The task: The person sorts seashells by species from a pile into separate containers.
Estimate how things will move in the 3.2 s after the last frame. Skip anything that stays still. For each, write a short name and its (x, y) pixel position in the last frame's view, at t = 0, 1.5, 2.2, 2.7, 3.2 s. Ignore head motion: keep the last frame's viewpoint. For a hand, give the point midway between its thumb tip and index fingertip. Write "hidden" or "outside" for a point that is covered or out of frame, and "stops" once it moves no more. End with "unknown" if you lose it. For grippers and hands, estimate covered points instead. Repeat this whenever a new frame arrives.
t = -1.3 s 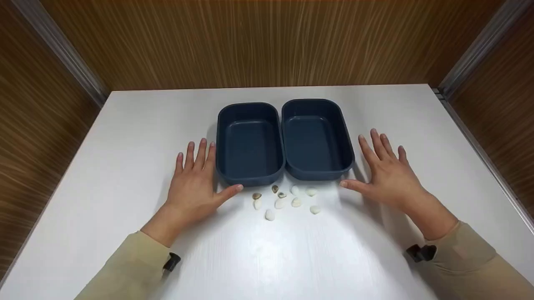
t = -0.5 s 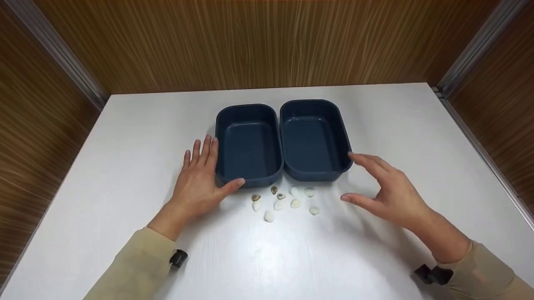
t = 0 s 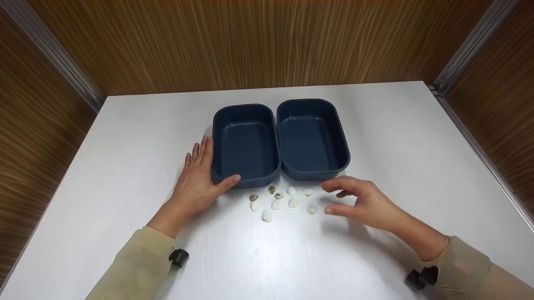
small white seashell: (312, 210) (312, 211) (313, 213) (311, 207) (283, 163)
right hand: (328, 197) (316, 210) (319, 212) (316, 205) (291, 168)

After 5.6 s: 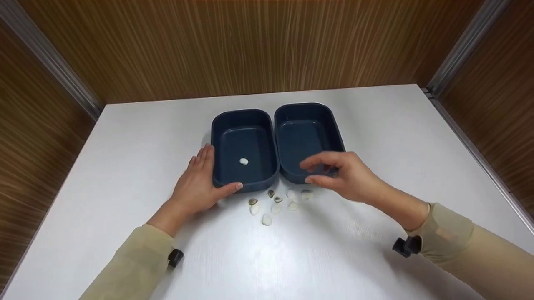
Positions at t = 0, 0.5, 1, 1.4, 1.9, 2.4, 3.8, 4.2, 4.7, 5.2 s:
small white seashell: (306, 195) (306, 195) (306, 195) (307, 196) (308, 198) (310, 202) (311, 206) (312, 209) stops
right hand: (309, 173) (315, 193) (315, 201) (313, 202) (313, 202) (315, 201) (315, 205) (316, 208) stops

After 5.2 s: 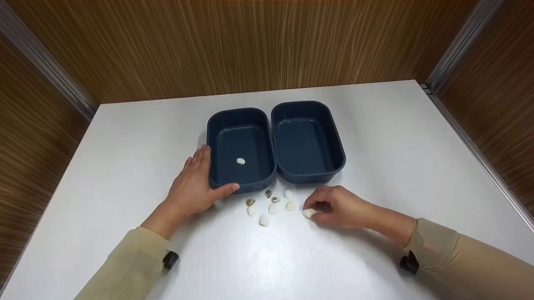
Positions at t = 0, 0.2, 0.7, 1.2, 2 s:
small white seashell: (309, 212) (309, 212) (308, 209) (293, 181) (260, 142)
right hand: (314, 212) (315, 212) (313, 207) (299, 181) (267, 141)

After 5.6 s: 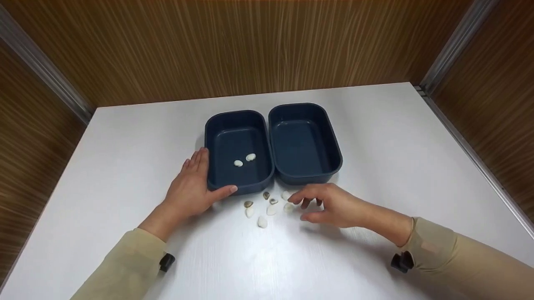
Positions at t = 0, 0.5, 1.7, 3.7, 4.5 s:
small cream-white seashell: (289, 208) (289, 208) (288, 207) (289, 214) (288, 219)

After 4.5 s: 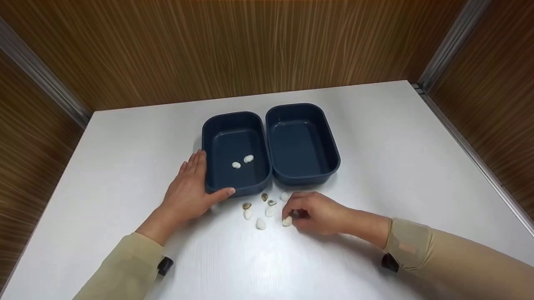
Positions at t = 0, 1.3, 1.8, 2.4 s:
small cream-white seashell: (287, 221) (286, 221) (283, 211) hidden

